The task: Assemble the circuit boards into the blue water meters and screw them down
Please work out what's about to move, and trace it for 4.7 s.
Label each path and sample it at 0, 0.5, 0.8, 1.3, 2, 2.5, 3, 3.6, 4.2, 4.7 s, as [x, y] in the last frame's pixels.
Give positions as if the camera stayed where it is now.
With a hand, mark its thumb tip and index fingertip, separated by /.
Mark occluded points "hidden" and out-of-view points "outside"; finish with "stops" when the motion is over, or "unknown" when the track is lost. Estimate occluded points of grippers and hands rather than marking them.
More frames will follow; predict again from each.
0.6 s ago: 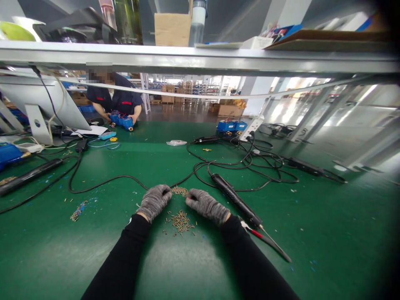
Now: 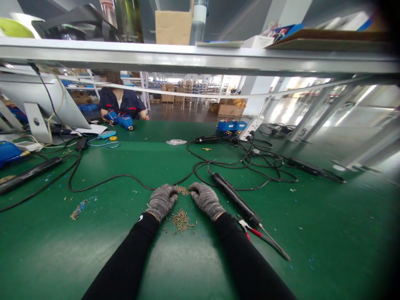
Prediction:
left hand: [176, 196]/[177, 191] [177, 195]/[177, 193] [179, 200]/[177, 201] [174, 194]/[173, 194] [173, 195]/[172, 192] [176, 194]/[176, 192] [176, 195]/[176, 196] [172, 192]/[172, 192] [175, 197]/[175, 198] [172, 193]/[173, 193]
right hand: [193, 192]/[191, 189] [190, 190]/[192, 188] [194, 186]/[194, 189] [188, 197]/[186, 199] [189, 195]/[190, 197] [193, 190]/[191, 190] [190, 194]/[188, 192] [189, 196]/[188, 197] [191, 194]/[188, 193] [186, 197]/[187, 198]

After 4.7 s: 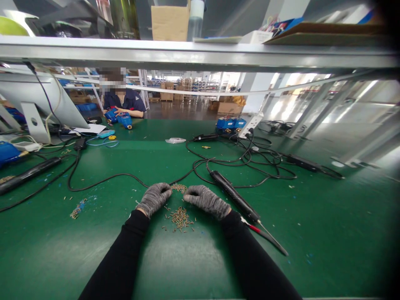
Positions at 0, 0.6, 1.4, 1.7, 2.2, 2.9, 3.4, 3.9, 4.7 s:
right hand: [185, 195]/[186, 196] [186, 190]/[189, 188] [186, 191]/[186, 193] [188, 189]/[187, 191] [188, 189]/[188, 191] [187, 193]/[185, 192] [186, 191]/[187, 193] [186, 190]/[187, 189] [185, 193]/[183, 192]

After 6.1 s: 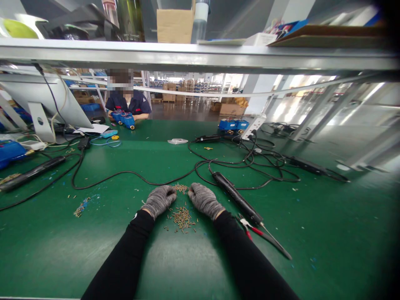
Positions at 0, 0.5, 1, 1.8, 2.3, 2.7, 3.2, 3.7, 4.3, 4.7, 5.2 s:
right hand: [188, 192]/[189, 192] [186, 193]/[187, 192] [187, 191]/[186, 190] [187, 191]/[186, 191] [183, 195]/[183, 195] [189, 186]/[187, 185] [186, 193]/[185, 193] [187, 185]/[188, 188] [190, 185]/[190, 187] stops

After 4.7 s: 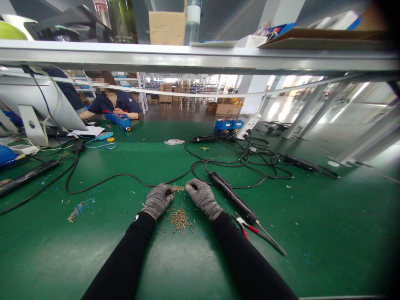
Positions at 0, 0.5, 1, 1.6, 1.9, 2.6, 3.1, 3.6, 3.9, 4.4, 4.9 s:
left hand: [171, 196]/[171, 191] [174, 195]/[174, 194] [175, 194]/[175, 194] [172, 193]/[172, 188] [171, 192]/[171, 189] [170, 189]/[170, 188] [170, 191]/[171, 190] [170, 190]/[170, 188] [170, 190]/[170, 190] [169, 191]/[170, 187] [168, 188]/[168, 189]

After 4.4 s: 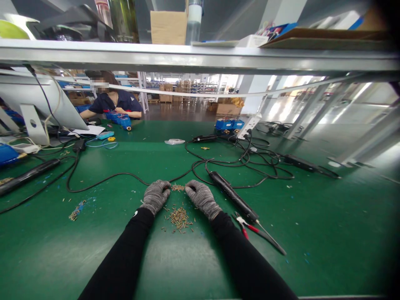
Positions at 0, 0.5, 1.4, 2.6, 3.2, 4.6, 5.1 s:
right hand: [187, 187]/[186, 189] [186, 188]/[186, 189] [185, 192]/[182, 190] [183, 195]/[183, 191] [183, 194]/[184, 190] [186, 191]/[183, 189] [187, 191]/[186, 192]

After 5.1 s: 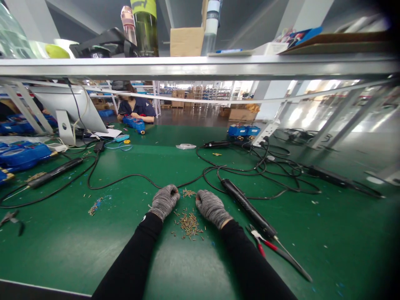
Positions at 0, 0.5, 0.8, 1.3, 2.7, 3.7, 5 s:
left hand: [178, 195]/[177, 193] [179, 194]/[179, 196] [184, 203]/[184, 204] [183, 204]/[188, 200] [184, 198]/[184, 195] [176, 187]/[176, 188] [185, 197]/[185, 198]

